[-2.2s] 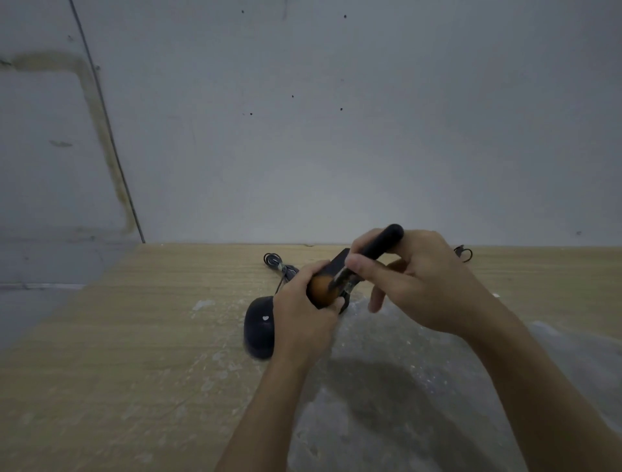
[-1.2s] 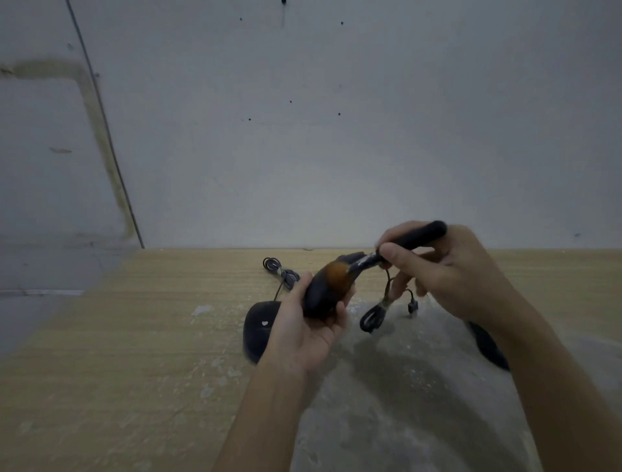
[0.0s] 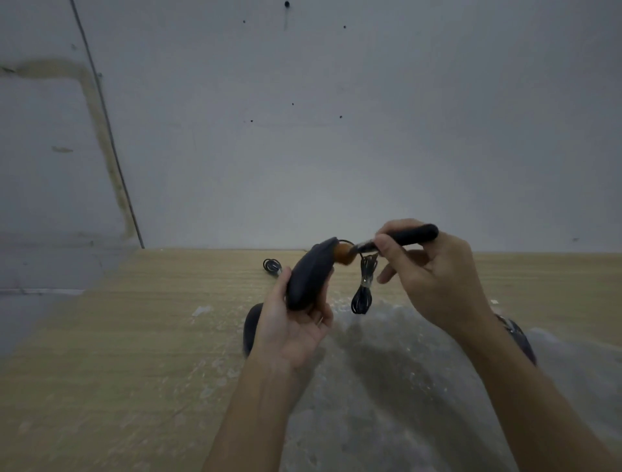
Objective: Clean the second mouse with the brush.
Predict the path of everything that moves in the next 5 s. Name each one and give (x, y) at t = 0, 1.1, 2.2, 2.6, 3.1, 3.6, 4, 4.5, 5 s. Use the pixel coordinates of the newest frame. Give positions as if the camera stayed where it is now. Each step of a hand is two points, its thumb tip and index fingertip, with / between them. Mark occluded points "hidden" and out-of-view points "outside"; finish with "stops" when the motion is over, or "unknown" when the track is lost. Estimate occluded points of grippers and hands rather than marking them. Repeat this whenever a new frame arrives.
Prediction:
black-handled brush with orange bristles: (383, 243) (362, 259) (377, 273) (370, 311) (378, 304) (392, 305) (421, 275) (417, 290) (416, 265)
slim black wired mouse: (311, 274) (314, 277) (327, 284) (331, 295) (334, 296) (344, 291) (352, 293) (356, 285) (356, 286)
left hand: (295, 265)/(322, 270) (307, 266)/(321, 269) (322, 263)/(326, 267) (328, 269)/(335, 280) (330, 269)/(344, 287) (342, 271)/(348, 280) (350, 273)/(355, 277) (332, 267)/(358, 269) (340, 264)/(370, 264)
right hand: (372, 239)/(371, 245) (352, 250)/(349, 257) (364, 271)/(360, 270) (362, 301)/(358, 296) (368, 297)/(368, 291) (389, 289)/(382, 284) (414, 269)/(404, 268) (408, 284)/(398, 282) (410, 245)/(403, 258)

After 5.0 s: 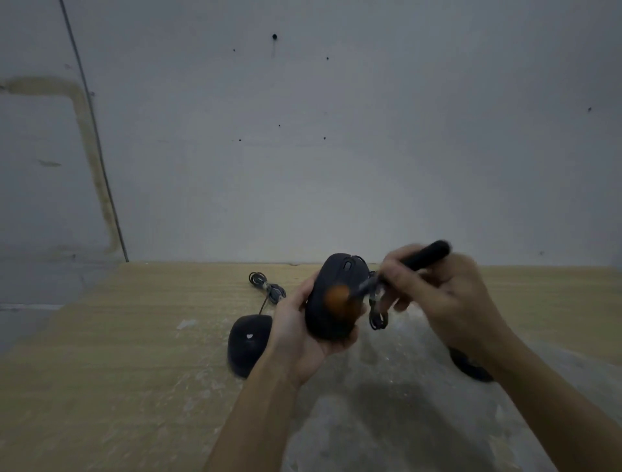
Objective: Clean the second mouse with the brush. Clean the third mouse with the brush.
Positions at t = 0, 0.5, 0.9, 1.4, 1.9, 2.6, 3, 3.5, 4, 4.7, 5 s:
black-handled brush with orange bristles: (387, 276) (385, 250) (417, 264) (387, 299) (373, 288) (415, 296) (472, 298) (514, 346) (492, 338) (476, 255) (472, 252)
slim black wired mouse: (336, 297) (344, 306) (333, 291) (333, 290) (347, 341) (350, 344) (349, 340) (337, 339) stops
wide black wired mouse: (470, 362) (470, 362) (470, 362) (470, 362) (470, 362) (470, 362) (470, 362) (496, 351) (469, 340) (408, 313) (405, 313)
left hand: (322, 277)/(350, 276) (327, 281)/(349, 274) (315, 274)/(341, 268) (307, 274)/(337, 270) (322, 311)/(335, 314) (375, 361)/(342, 318) (383, 346)/(345, 299) (450, 337)/(445, 326) (426, 321)/(441, 321) (386, 298)/(398, 292) (386, 298)/(397, 288)
right hand: (382, 259)/(376, 270) (381, 235)/(377, 247) (411, 245)/(402, 253) (380, 253)/(376, 280) (353, 250)/(357, 272) (399, 256)/(401, 283) (479, 256)/(463, 285) (515, 305)/(512, 332) (489, 289)/(492, 317) (462, 242)/(463, 246) (462, 235)/(459, 245)

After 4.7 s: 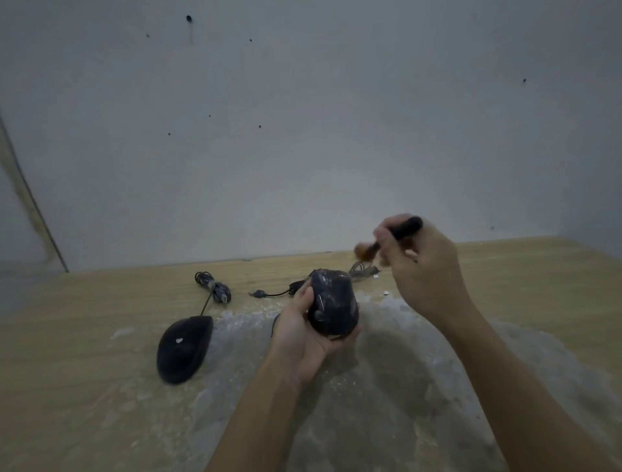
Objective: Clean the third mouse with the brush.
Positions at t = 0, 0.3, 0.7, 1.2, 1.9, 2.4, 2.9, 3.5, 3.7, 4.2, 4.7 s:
black-handled brush with orange bristles: (389, 238) (384, 236) (381, 239) (394, 238) (383, 246) (370, 253) (383, 247) (370, 257) (372, 257) (379, 270) (381, 260)
wide black wired mouse: (332, 303) (331, 303) (338, 303) (341, 299) (333, 299) (330, 299) (322, 293) (331, 297) (334, 300) (338, 300) (340, 294)
left hand: (317, 289)/(334, 280) (318, 289)/(333, 277) (325, 287)/(340, 271) (326, 284)/(344, 271) (320, 284)/(335, 270) (318, 282)/(338, 274) (304, 279)/(329, 273) (321, 277)/(341, 275) (331, 283)/(343, 279) (342, 291)/(345, 279) (341, 290)/(340, 281)
right hand: (375, 226)/(374, 230) (375, 219)/(371, 229) (378, 219)/(375, 224) (394, 213)/(389, 226) (377, 229)/(374, 239) (361, 239)/(358, 249) (379, 232)/(374, 241) (364, 241)/(360, 249) (363, 242)/(359, 251) (366, 263)/(362, 272) (363, 247)/(364, 255)

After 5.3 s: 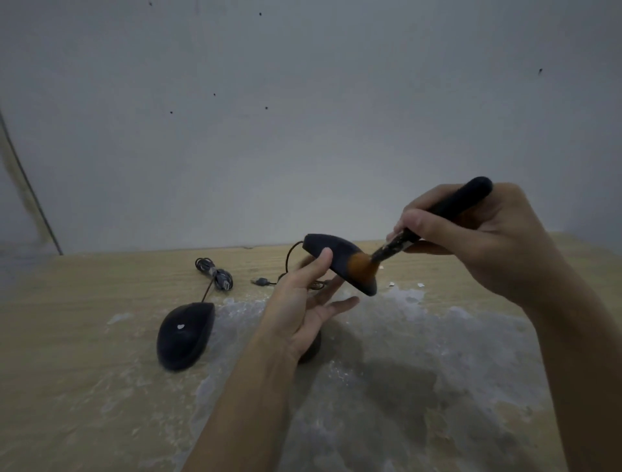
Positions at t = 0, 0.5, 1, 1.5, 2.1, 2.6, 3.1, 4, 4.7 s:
black-handled brush with orange bristles: (416, 229) (381, 221) (377, 219) (376, 232) (387, 231) (395, 212) (384, 228) (382, 212) (401, 205)
wide black wired mouse: (341, 262) (297, 244) (284, 239) (292, 245) (315, 260) (318, 264) (311, 265) (316, 269) (301, 263)
left hand: (337, 256)/(341, 251) (287, 231)/(295, 227) (266, 223)/(288, 221) (271, 229)/(300, 221) (300, 237)/(328, 234) (305, 238)/(335, 241) (297, 240)/(327, 242) (302, 243)/(341, 244) (286, 243)/(326, 240)
right hand: (405, 214)/(400, 225) (370, 207)/(368, 211) (373, 210)/(360, 211) (366, 230)/(352, 229) (394, 217)/(374, 223) (394, 201)/(378, 207) (381, 213)/(363, 216) (385, 208)/(370, 213) (388, 193)/(384, 199)

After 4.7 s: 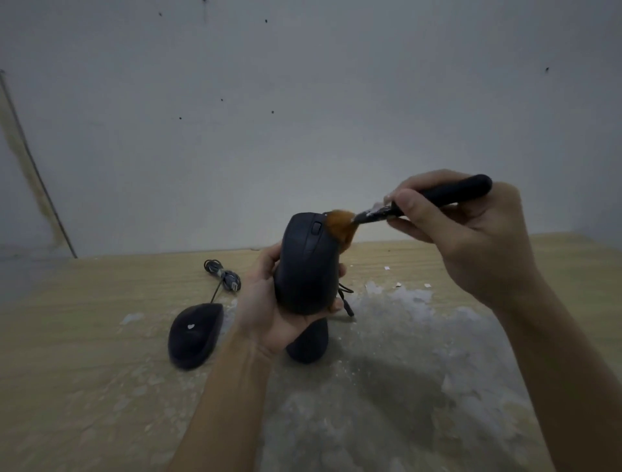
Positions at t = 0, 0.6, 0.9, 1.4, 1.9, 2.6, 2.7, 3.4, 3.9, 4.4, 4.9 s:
black-handled brush with orange bristles: (405, 205) (400, 223) (406, 232) (381, 251) (401, 212) (411, 201) (395, 229) (415, 211) (425, 214) (415, 239) (393, 227)
wide black wired mouse: (308, 264) (307, 257) (312, 262) (311, 264) (313, 263) (331, 268) (326, 271) (345, 261) (358, 273) (340, 253) (325, 242)
left hand: (293, 244)/(332, 241) (289, 235)/(325, 233) (293, 238)/(328, 241) (292, 239)/(328, 245) (293, 238)/(330, 244) (306, 246)/(338, 244) (314, 245)/(345, 245) (336, 246)/(351, 242) (355, 261)/(367, 237) (323, 232)/(349, 235) (308, 220)/(334, 227)
right hand: (392, 195)/(389, 200) (388, 215)/(375, 217) (399, 210)/(385, 223) (372, 235)/(359, 241) (390, 207)/(379, 206) (408, 193)/(392, 196) (385, 218)/(371, 223) (405, 212)/(392, 218) (419, 199)/(401, 205) (410, 237)/(388, 243) (380, 225)/(365, 229)

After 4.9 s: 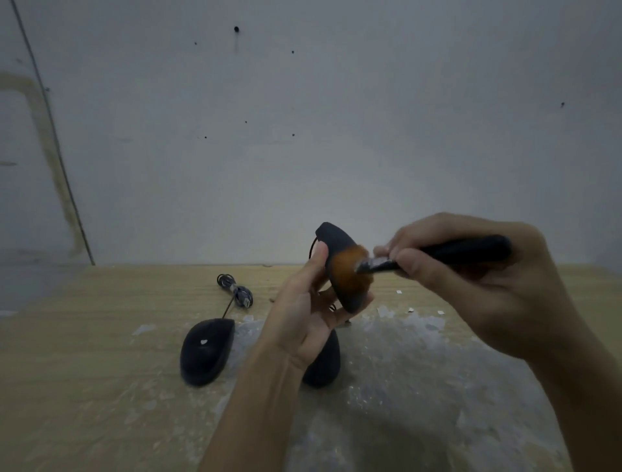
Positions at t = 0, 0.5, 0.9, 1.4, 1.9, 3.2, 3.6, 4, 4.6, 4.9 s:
black-handled brush with orange bristles: (418, 259) (442, 249) (432, 252) (438, 261) (396, 295) (428, 291) (438, 291) (428, 312) (442, 318) (401, 285)
wide black wired mouse: (343, 267) (335, 272) (325, 272) (333, 272) (333, 271) (389, 303) (407, 315) (411, 339) (412, 350) (412, 352)
left hand: (329, 244)/(352, 251) (315, 253)/(342, 245) (299, 257)/(328, 250) (310, 259)/(331, 256) (307, 258)/(333, 258) (372, 272)/(405, 269) (376, 291)/(407, 289) (421, 356)/(400, 316) (413, 353)/(396, 319) (354, 277)/(366, 281)
right hand: (406, 256)/(390, 259) (420, 242)/(419, 247) (424, 237)/(410, 240) (424, 258)/(409, 260) (370, 293)/(366, 292) (411, 240)/(401, 258) (412, 250)/(415, 254) (394, 287)/(388, 284) (405, 293)/(402, 296) (374, 280)/(377, 279)

